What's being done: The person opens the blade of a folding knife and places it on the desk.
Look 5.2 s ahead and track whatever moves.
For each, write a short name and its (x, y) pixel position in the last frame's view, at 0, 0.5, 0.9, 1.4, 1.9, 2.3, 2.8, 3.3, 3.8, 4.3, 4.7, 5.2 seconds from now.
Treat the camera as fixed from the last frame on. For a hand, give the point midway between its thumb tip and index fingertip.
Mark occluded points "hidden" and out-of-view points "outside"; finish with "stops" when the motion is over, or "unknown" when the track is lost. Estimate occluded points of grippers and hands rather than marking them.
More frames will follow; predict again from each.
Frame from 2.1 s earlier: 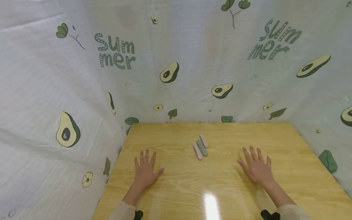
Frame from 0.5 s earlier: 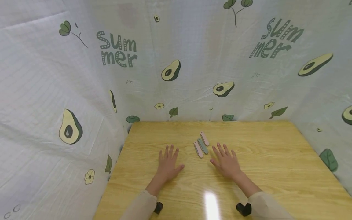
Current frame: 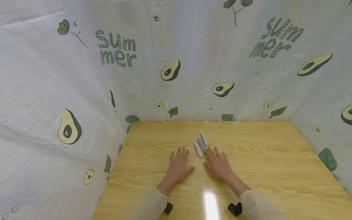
pink folding knife: (198, 149) (198, 149) (198, 149) (196, 150) (195, 152) (197, 153) (197, 157) (198, 157) (197, 158) (196, 160) (198, 159) (199, 157)
left hand: (192, 161) (199, 162) (202, 161) (202, 162) (203, 165) (201, 162) (198, 160) (196, 163) (192, 159) (191, 161) (192, 160) (194, 160)

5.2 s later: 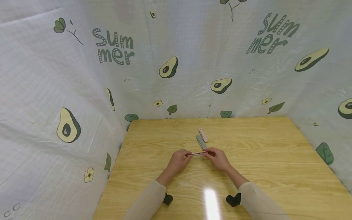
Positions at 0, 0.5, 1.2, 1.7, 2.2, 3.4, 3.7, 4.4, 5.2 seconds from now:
pink folding knife: (198, 153) (201, 148) (200, 151) (198, 152) (196, 154) (196, 156) (197, 156) (194, 160) (198, 162)
left hand: (193, 157) (197, 156) (201, 158) (201, 154) (198, 155) (198, 160) (197, 159) (197, 163) (194, 164)
right hand: (205, 153) (204, 146) (202, 148) (201, 153) (199, 155) (199, 158) (199, 156) (196, 163) (203, 158)

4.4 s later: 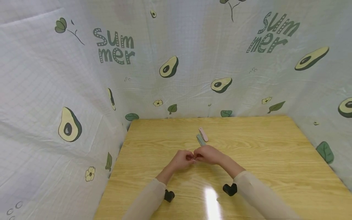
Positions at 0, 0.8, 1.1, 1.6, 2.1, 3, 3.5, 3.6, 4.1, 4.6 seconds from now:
pink folding knife: (195, 159) (199, 161) (199, 161) (200, 161) (201, 158) (200, 155) stops
left hand: (197, 163) (195, 163) (194, 163) (193, 162) (190, 160) (188, 159) (189, 156) (189, 155) stops
right hand: (197, 162) (203, 157) (206, 156) (212, 156) (220, 156) stops

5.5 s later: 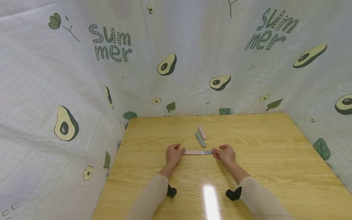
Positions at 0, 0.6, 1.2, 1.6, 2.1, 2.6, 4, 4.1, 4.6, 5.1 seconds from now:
green folding knife: (200, 139) (200, 139) (200, 139) (200, 138) (195, 136) (193, 137) (202, 143) (201, 144) (198, 147) (198, 149)
left hand: (184, 148) (196, 140) (201, 142) (201, 142) (194, 139) (192, 137) (197, 143) (195, 142) (192, 143) (192, 148)
right hand: (219, 149) (208, 139) (206, 142) (204, 142) (202, 139) (200, 140) (206, 136) (206, 137) (203, 145) (202, 149)

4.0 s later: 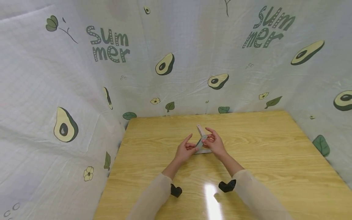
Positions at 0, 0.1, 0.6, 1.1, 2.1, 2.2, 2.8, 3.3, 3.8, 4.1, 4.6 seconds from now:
green folding knife: (201, 142) (200, 143) (197, 146) (197, 148) (197, 150) (198, 149) (201, 153) (202, 153) (201, 151) (201, 150) (199, 145)
left hand: (196, 142) (195, 141) (191, 142) (191, 147) (195, 151) (196, 151) (196, 154) (196, 154) (193, 151) (190, 149) (185, 145)
right hand: (205, 135) (205, 136) (202, 144) (201, 148) (200, 147) (201, 146) (197, 149) (197, 149) (207, 140) (214, 140) (218, 143)

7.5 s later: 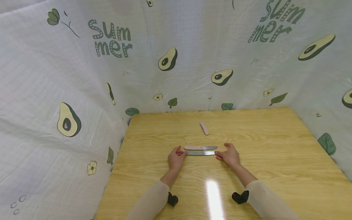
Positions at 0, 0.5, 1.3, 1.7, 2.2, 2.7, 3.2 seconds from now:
left hand: (185, 151) (184, 150) (191, 132) (197, 130) (200, 134) (203, 134) (205, 135)
right hand: (222, 149) (222, 150) (216, 131) (210, 129) (208, 130) (208, 131) (207, 133)

